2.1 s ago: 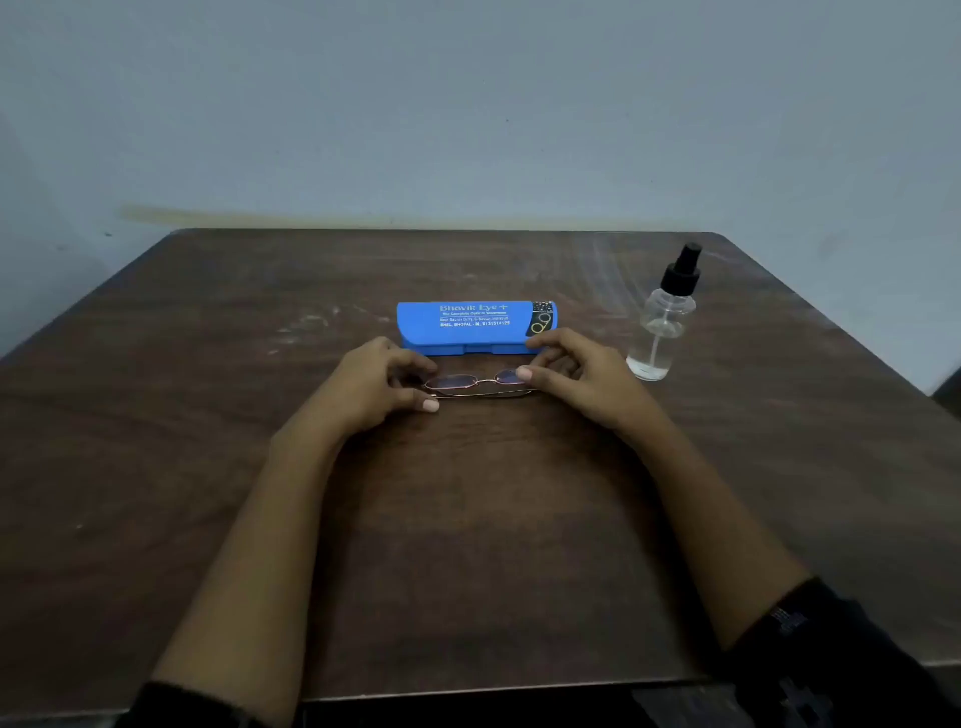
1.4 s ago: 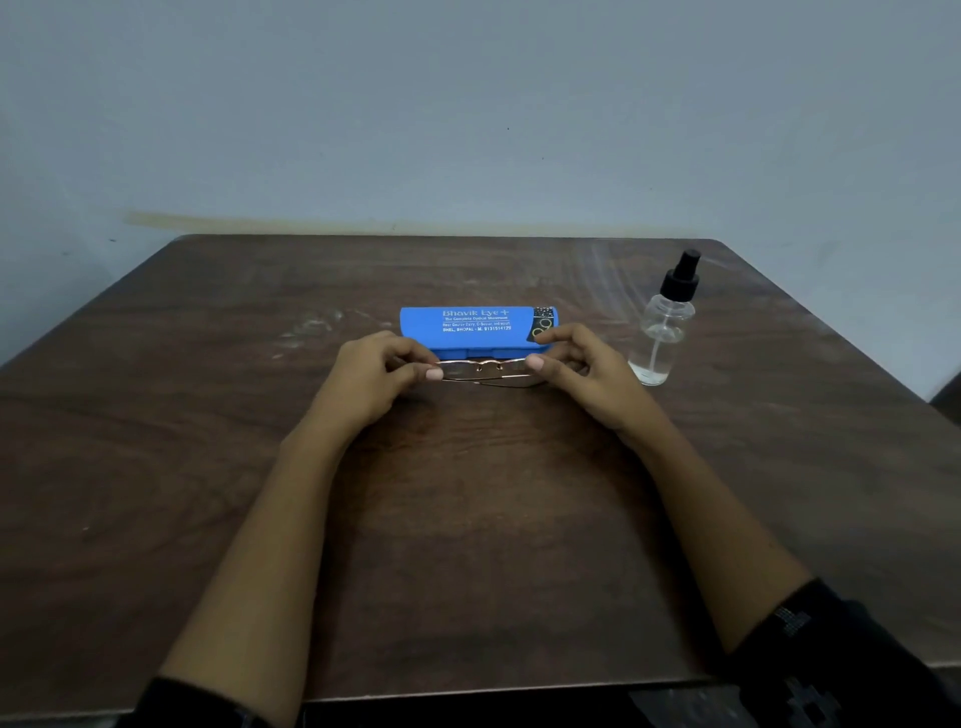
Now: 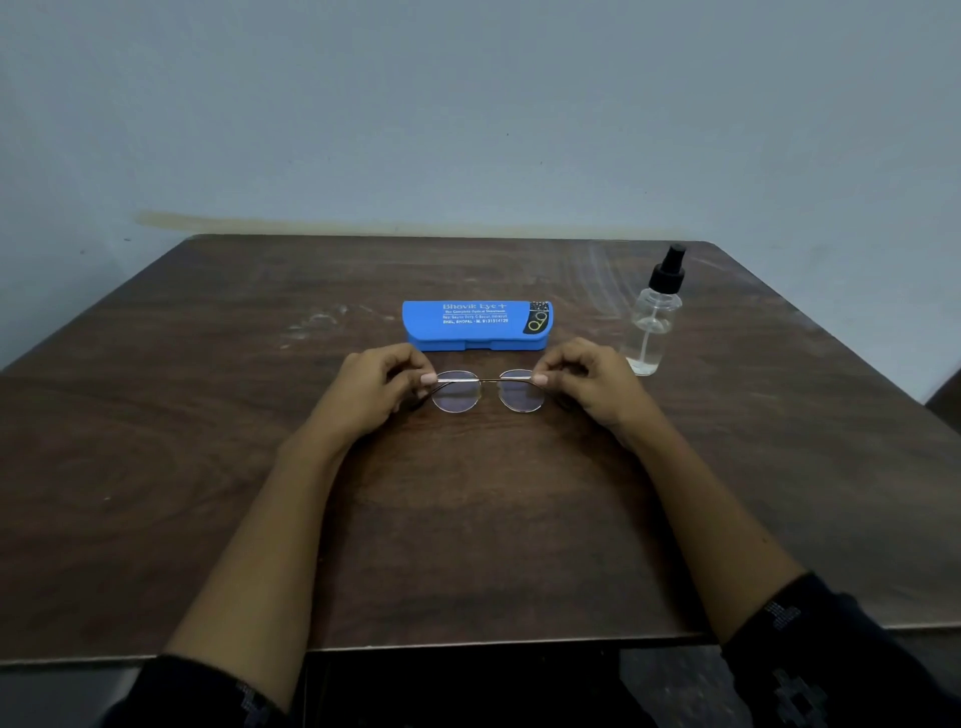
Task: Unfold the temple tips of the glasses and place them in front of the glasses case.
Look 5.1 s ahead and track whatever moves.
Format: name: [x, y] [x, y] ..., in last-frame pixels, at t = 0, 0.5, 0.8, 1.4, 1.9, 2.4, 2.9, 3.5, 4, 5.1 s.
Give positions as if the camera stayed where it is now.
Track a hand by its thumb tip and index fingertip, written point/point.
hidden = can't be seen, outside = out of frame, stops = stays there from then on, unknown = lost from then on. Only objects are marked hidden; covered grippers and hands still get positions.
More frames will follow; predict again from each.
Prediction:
left hand: [433, 372]/[433, 383] [438, 388]/[445, 387] [438, 388]/[446, 389] [434, 385]/[440, 388] [424, 377]/[436, 378] [418, 377]/[422, 376] [426, 391]/[423, 384] [427, 390]/[415, 388] [427, 391]/[414, 386] [440, 391]/[426, 371]
right hand: [530, 380]/[536, 376] [539, 386]/[534, 382] [537, 389]/[524, 374] [535, 390]/[526, 381] [533, 386]/[529, 380] [533, 385]/[528, 379] [533, 383]/[525, 376] [534, 377]/[524, 376] [546, 376]/[538, 371] [555, 377]/[543, 366]

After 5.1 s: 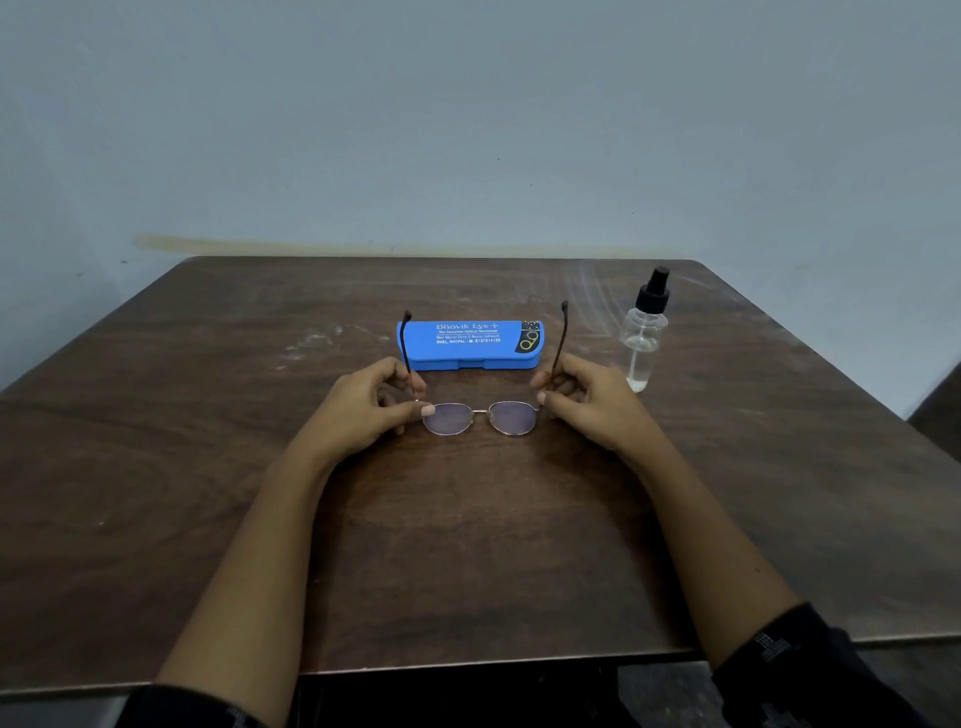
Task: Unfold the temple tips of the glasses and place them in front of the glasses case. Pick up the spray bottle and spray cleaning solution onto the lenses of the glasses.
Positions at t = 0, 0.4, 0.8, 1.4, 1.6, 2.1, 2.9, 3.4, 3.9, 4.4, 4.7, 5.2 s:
thin metal-framed glasses: [479, 411] [479, 411] [479, 411] [479, 411] [479, 411] [479, 411] [479, 411] [479, 411] [479, 411] [479, 412] [481, 406] [483, 350]
clear spray bottle with black nozzle: [644, 330] [644, 330] [644, 330] [644, 330] [644, 330] [642, 333] [686, 358] [626, 407] [560, 420] [558, 409] [553, 410] [520, 390]
left hand: [434, 409]/[421, 390] [414, 332]/[370, 284] [459, 301]/[392, 224] [642, 357]/[646, 286] [644, 366]/[628, 304] [642, 360]/[623, 316] [658, 384]/[672, 332] [577, 434]/[573, 405] [429, 409]/[398, 374] [412, 411]/[423, 392] [403, 390]/[423, 399] [421, 342]/[426, 344]
right hand: [546, 394]/[534, 384] [589, 359]/[566, 333] [616, 341]/[603, 320] [704, 333]/[697, 308] [694, 343]/[694, 319] [648, 353]/[663, 311] [654, 360]/[698, 300] [600, 411]/[664, 301] [513, 400]/[549, 317] [522, 386]/[546, 303] [520, 388]/[530, 312] [490, 380]/[483, 317]

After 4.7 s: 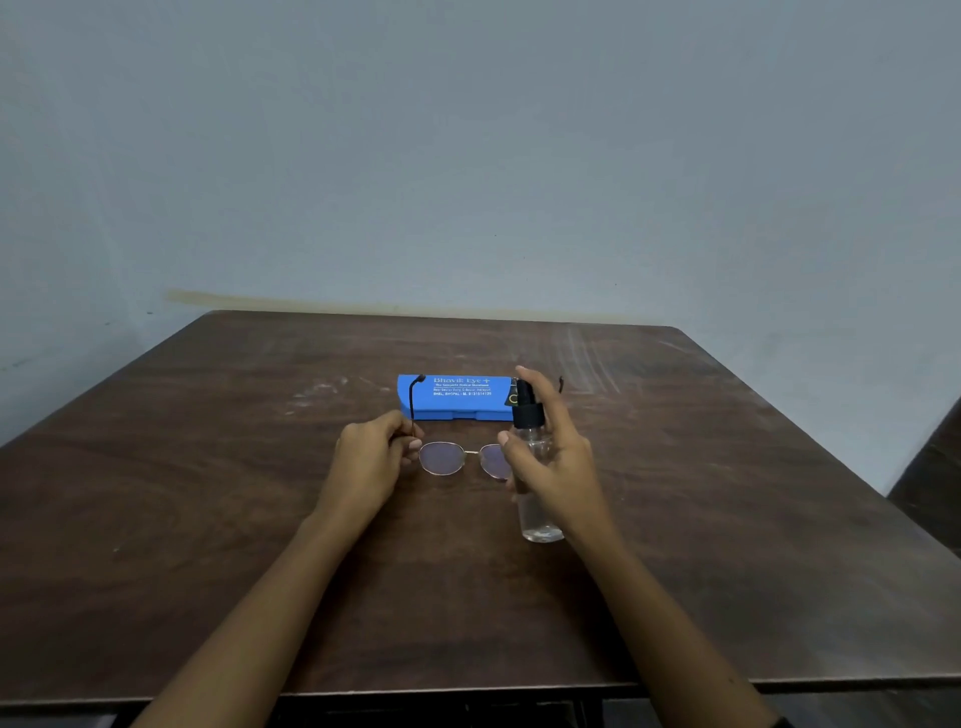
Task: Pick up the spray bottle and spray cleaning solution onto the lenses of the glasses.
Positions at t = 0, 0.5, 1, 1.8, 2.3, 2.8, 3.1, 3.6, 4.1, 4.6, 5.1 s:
thin metal-framed glasses: [471, 452] [474, 401] [460, 401] [462, 402] [462, 402] [462, 404] [462, 405] [463, 403] [459, 396] stops
clear spray bottle with black nozzle: [533, 455] [504, 430] [482, 431] [484, 429] [482, 433] [482, 434] [483, 432] [483, 428] [478, 426] [471, 424] [470, 425]
left hand: [401, 435]/[418, 443] [419, 392]/[423, 394] [404, 393]/[411, 396] [408, 392]/[414, 396] [408, 392]/[414, 397] [404, 392]/[412, 396] [406, 393]/[412, 396] [405, 394]/[412, 397] [397, 390]/[408, 393] stops
right hand: [505, 435]/[513, 368] [479, 427]/[474, 371] [466, 428]/[458, 382] [468, 428]/[458, 371] [467, 429]/[458, 383] [469, 431]/[459, 382] [467, 430]/[456, 369] [469, 422]/[465, 359] [462, 426]/[459, 374] [457, 425]/[449, 371] [457, 427]/[448, 371]

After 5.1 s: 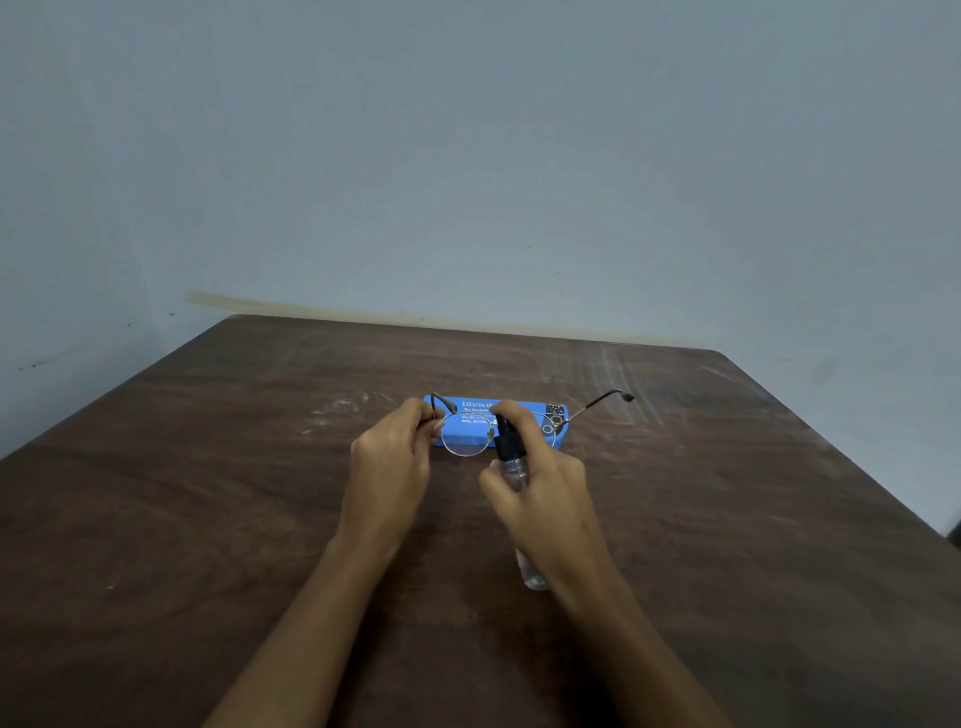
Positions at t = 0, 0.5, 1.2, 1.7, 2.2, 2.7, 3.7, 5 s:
thin metal-framed glasses: [491, 431] [490, 431] [493, 428] [494, 429] [495, 431] [496, 432] [491, 409] [487, 398]
clear spray bottle with black nozzle: [517, 480] [517, 482] [561, 481] [567, 485] [569, 486] [572, 485] [520, 493] [509, 482]
right hand: [492, 466]/[483, 403] [492, 468]/[484, 404] [533, 466]/[540, 395] [539, 466]/[544, 407] [537, 467]/[546, 414] [544, 464]/[552, 397] [490, 475]/[492, 401] [481, 461]/[480, 400]

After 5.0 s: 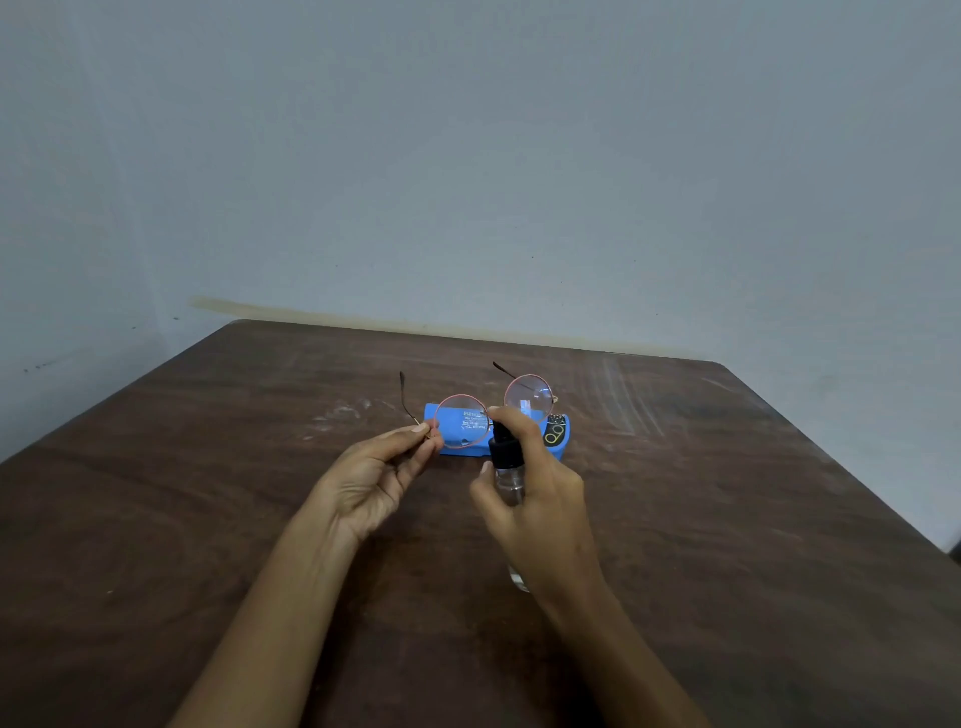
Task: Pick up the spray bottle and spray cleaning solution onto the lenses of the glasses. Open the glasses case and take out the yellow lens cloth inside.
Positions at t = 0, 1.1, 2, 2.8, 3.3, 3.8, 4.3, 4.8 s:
thin metal-framed glasses: [490, 408] [497, 415] [498, 420] [503, 449] [510, 466] stops
clear spray bottle with black nozzle: [510, 492] [571, 482] [582, 482] [631, 445] [660, 445] stops
left hand: [425, 433]/[439, 432] [428, 438]/[442, 433] [429, 443]/[447, 441] [439, 445]/[449, 424] [448, 452]/[465, 437] [447, 451]/[464, 436] [443, 449]/[459, 433] [439, 453]/[458, 441]
right hand: [482, 471]/[483, 410] [544, 455]/[562, 388] [554, 456]/[583, 388] [613, 437]/[646, 360] [642, 435]/[684, 370] [641, 438]/[703, 376] [669, 430]/[686, 391] [604, 433]/[568, 448]

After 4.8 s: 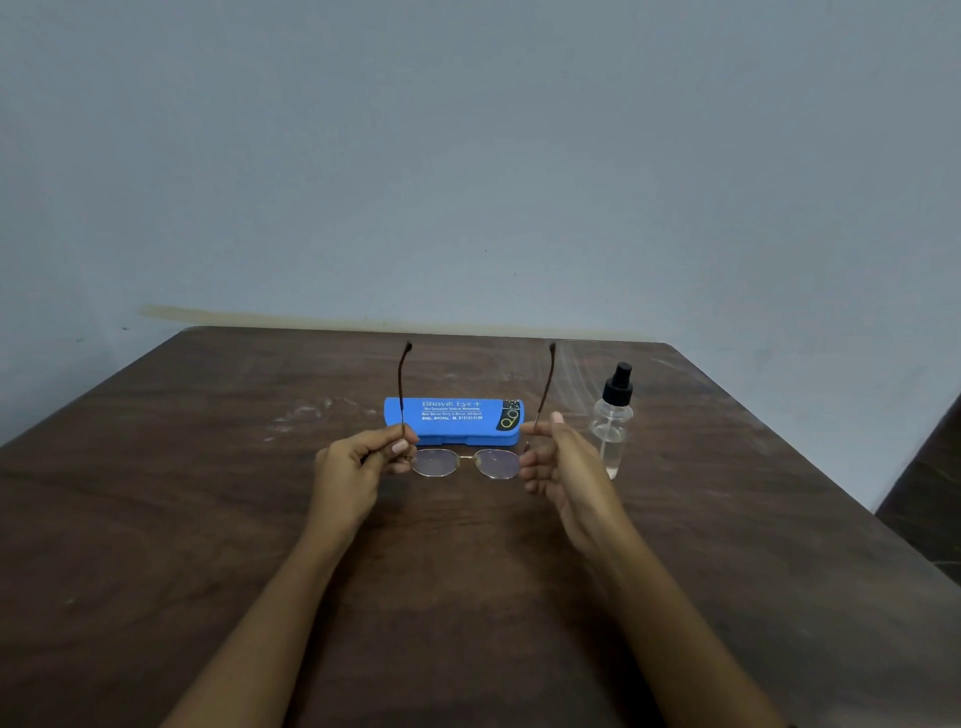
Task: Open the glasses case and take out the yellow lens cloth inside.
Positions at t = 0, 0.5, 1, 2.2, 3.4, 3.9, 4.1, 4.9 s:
left hand: [398, 443]/[415, 430] [397, 449]/[414, 438] [384, 460]/[402, 440] [397, 458]/[391, 456] [392, 420]/[379, 387] [414, 435]/[395, 386] [417, 424]/[395, 380] [415, 423]/[394, 380]
right hand: [551, 412]/[518, 429] [530, 440]/[515, 447] [521, 467]/[520, 449] [525, 475]/[522, 457] [514, 423]/[504, 379] [510, 443]/[495, 395] [512, 432]/[493, 393] [508, 420]/[492, 394]

